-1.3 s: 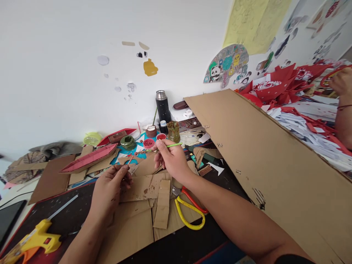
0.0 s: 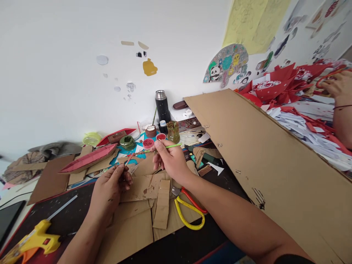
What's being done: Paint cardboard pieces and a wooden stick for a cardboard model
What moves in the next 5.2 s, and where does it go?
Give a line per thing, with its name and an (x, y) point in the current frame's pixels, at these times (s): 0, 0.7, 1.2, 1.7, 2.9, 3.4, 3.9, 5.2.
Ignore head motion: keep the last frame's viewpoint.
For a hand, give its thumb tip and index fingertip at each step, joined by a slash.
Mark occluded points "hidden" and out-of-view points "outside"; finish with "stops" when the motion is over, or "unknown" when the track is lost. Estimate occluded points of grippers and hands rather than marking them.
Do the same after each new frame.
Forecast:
green-handled paintbrush: (157, 149) (157, 149) (149, 160) (146, 165) (148, 172) (148, 168) (154, 156) (155, 154)
thin wooden stick with red paint: (126, 162) (126, 162) (128, 164) (135, 168) (133, 170) (131, 168) (118, 163) (122, 164)
left hand: (127, 163)/(128, 170) (127, 162)/(128, 168) (129, 168)/(128, 169) (137, 171)/(132, 176) (131, 171)/(128, 170) (128, 167)/(126, 169) (117, 163)/(113, 164) (120, 163)/(116, 165)
right hand: (154, 139)/(151, 151) (154, 138)/(151, 150) (134, 163)/(137, 166) (134, 169)/(134, 172) (142, 170)/(138, 171) (139, 168)/(139, 170) (148, 148)/(145, 159) (148, 146)/(145, 159)

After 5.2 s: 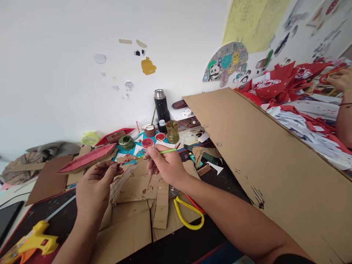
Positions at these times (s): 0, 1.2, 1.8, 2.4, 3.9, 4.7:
right hand: (146, 146)/(144, 159) (147, 145)/(145, 158) (143, 149)/(143, 162) (141, 152)/(142, 166) (141, 150)/(142, 163) (142, 150)/(142, 162)

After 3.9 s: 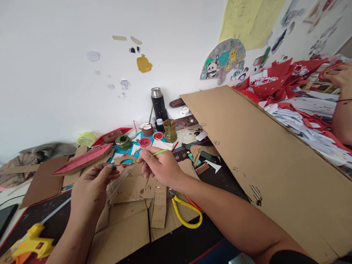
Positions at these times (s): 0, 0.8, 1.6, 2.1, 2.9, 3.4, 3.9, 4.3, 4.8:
green-handled paintbrush: (146, 157) (147, 157) (149, 154) (150, 153) (151, 152) (148, 156) stops
right hand: (137, 150)/(139, 162) (138, 150)/(139, 162) (142, 146)/(142, 159) (143, 144)/(143, 157) (144, 143)/(143, 156) (139, 149)/(140, 161) (137, 151)/(139, 162) stops

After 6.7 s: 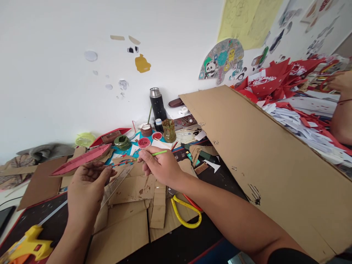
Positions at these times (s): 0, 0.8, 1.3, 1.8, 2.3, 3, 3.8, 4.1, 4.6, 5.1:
green-handled paintbrush: (146, 156) (146, 155) (145, 156) (145, 157) (145, 157) (142, 159) (144, 156) (142, 159) stops
thin wooden stick with red paint: (116, 165) (116, 165) (117, 165) (118, 165) (117, 165) (118, 166) (118, 167) (123, 166) stops
left hand: (114, 165)/(103, 165) (114, 166)/(103, 164) (114, 166)/(103, 164) (115, 166)/(104, 165) (115, 166)/(103, 165) (116, 166)/(105, 164) (117, 167)/(106, 164) (119, 167)/(108, 165) (122, 167)/(113, 165) (119, 164)/(116, 166)
right hand: (137, 150)/(139, 162) (138, 149)/(139, 161) (137, 150)/(139, 162) (137, 149)/(139, 162) (137, 151)/(139, 162) (134, 153)/(138, 166) (135, 153)/(135, 163) (130, 164)/(131, 165) (131, 170)/(132, 168) (132, 167)/(132, 168)

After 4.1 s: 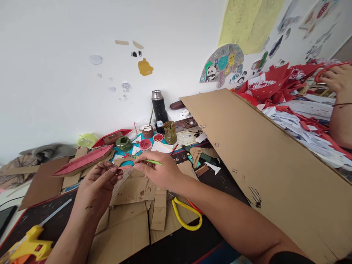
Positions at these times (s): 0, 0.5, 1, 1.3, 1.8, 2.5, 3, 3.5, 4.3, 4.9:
green-handled paintbrush: (144, 161) (144, 164) (144, 163) (144, 160) (144, 162) (143, 163) (146, 159) (151, 156) (153, 152) (149, 157)
thin wooden stick with red paint: (124, 167) (129, 170) (127, 168) (128, 167) (128, 169) (112, 170) (118, 165) (123, 163) (126, 163) (125, 165)
left hand: (121, 168)/(110, 166) (124, 168)/(115, 166) (122, 165)/(117, 167) (119, 166)/(120, 168) (129, 172)/(124, 172) (121, 169)/(121, 169) (123, 169)/(122, 169) (130, 168)/(126, 168) stops
right hand: (132, 165)/(133, 166) (133, 171)/(133, 169) (134, 168)/(134, 169) (135, 164)/(137, 166) (134, 165)/(137, 168) (133, 166)/(136, 170) (135, 158)/(139, 164) (142, 150)/(141, 161) (144, 147)/(144, 158) (140, 150)/(140, 161)

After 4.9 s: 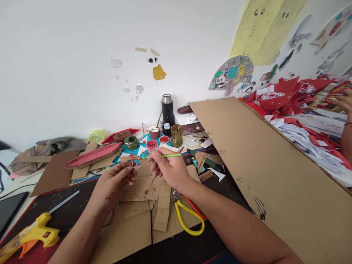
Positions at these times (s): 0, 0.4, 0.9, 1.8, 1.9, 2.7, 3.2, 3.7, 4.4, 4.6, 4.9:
thin wooden stick with red paint: (133, 163) (132, 162) (133, 162) (132, 164) (133, 164) (134, 165) (132, 160) (124, 160) stops
left hand: (137, 167)/(134, 167) (136, 167)/(133, 167) (136, 167)/(134, 166) (140, 169)/(133, 167) (141, 169)/(133, 167) (138, 167)/(135, 166) (134, 166)/(131, 164) (129, 163)/(126, 161) stops

